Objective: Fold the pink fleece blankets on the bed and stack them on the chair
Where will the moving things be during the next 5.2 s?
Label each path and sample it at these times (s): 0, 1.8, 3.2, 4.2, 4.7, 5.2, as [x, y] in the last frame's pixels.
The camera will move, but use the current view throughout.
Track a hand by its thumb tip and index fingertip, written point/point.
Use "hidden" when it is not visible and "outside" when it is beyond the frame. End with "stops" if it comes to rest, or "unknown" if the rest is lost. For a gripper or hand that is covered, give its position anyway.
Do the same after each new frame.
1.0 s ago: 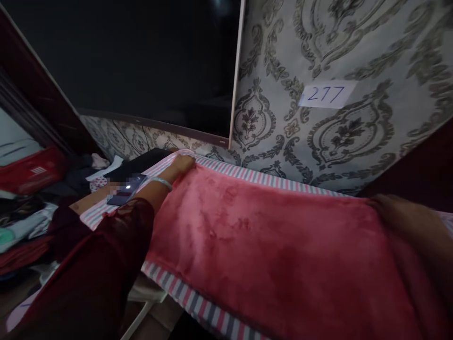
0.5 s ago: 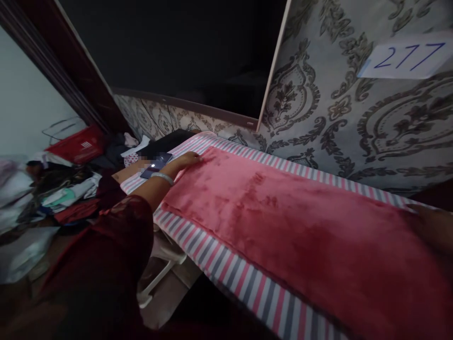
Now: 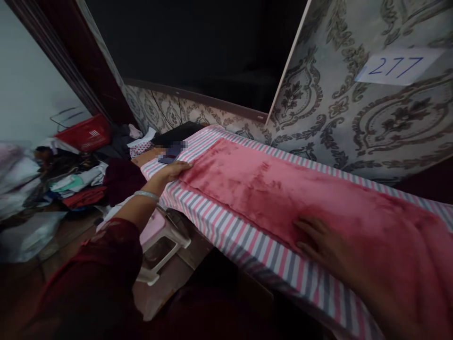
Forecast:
pink fleece blanket: [333, 212] [328, 222] [301, 221] [276, 194] hidden hidden
left hand: [197, 166]/[193, 169] [175, 166]/[171, 167] [166, 170]/[162, 168] [280, 183]/[276, 172] stops
right hand: [301, 240]/[295, 224] [273, 245]/[266, 233] [296, 180]/[295, 173] outside unknown

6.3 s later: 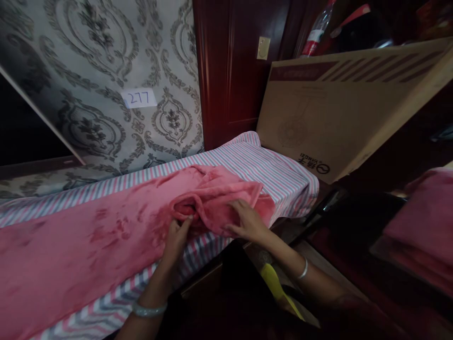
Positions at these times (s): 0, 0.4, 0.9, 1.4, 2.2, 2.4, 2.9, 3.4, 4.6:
pink fleece blanket: [124, 231] [124, 235] [129, 232] [130, 231] [132, 230] [133, 232] [138, 222] [137, 222] [159, 223]
left hand: [197, 214]/[192, 212] [197, 213]/[195, 213] [199, 214]/[197, 206] [200, 208]/[197, 198] [197, 206]/[199, 196] [239, 220]/[249, 218] [245, 197]/[248, 197] [240, 190]/[246, 187] [167, 162]/[171, 146]
right hand: [223, 225]/[221, 205] [232, 218]/[221, 216] [230, 223]/[221, 214] [230, 229]/[219, 214] [260, 195]/[254, 192] [255, 183]/[253, 182] [259, 186]/[258, 185] [256, 186]/[248, 182] [292, 152]/[294, 151]

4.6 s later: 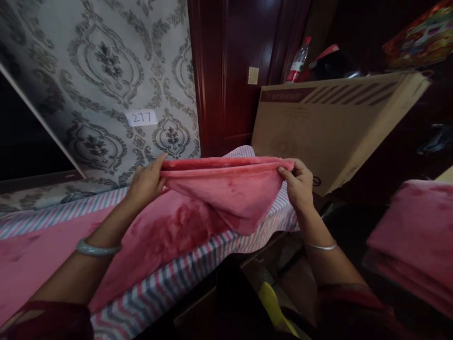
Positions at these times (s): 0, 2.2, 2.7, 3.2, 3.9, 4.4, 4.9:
pink fleece blanket: [152, 236] [237, 203] [235, 203] [212, 209] [200, 212] [184, 218] [190, 219]
left hand: [164, 177]/[169, 162] [243, 160]/[239, 163] [242, 161]/[238, 163] [217, 170]/[213, 174] [200, 176]/[196, 178] [185, 180]/[180, 182] [203, 173]/[199, 178]
right hand: [278, 168]/[280, 167] [297, 176]/[299, 180] [299, 176]/[301, 180] [299, 179]/[300, 182] [301, 180]/[302, 181] [302, 182]/[303, 181] unknown

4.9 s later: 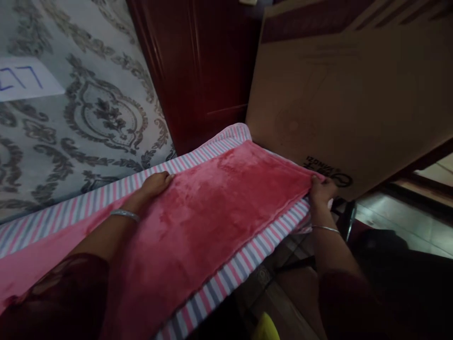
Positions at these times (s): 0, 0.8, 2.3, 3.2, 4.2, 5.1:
pink fleece blanket: [156, 250] [230, 210] [176, 199] [150, 224] [178, 225] [186, 218]
left hand: [172, 175]/[170, 181] [241, 145]/[245, 143] [263, 187]/[264, 177] [194, 207]/[190, 191] [182, 199]/[182, 188] [163, 180]/[160, 189]

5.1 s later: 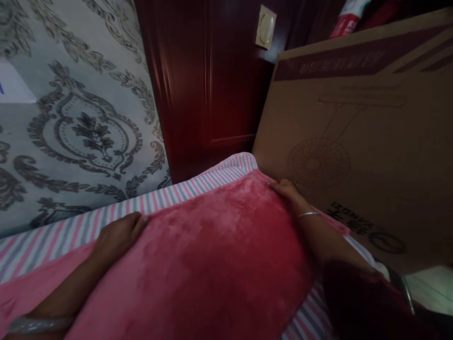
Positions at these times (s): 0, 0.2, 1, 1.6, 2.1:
pink fleece blanket: [170, 279] [171, 274] [170, 267] [160, 272] hidden
left hand: [148, 218]/[141, 229] [147, 216]/[145, 226] [146, 212]/[142, 220] [149, 209]/[143, 218] [184, 285]/[188, 265]
right hand: [269, 186]/[273, 188] [255, 172]/[260, 177] [247, 172]/[251, 172] [289, 199]/[297, 200] unknown

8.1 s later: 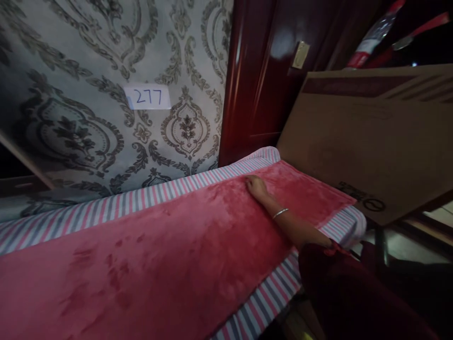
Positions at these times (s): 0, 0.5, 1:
pink fleece blanket: [156, 264] [182, 239] [179, 240]
right hand: [249, 181]/[244, 177] [295, 197]/[294, 188] [332, 204]/[337, 201]

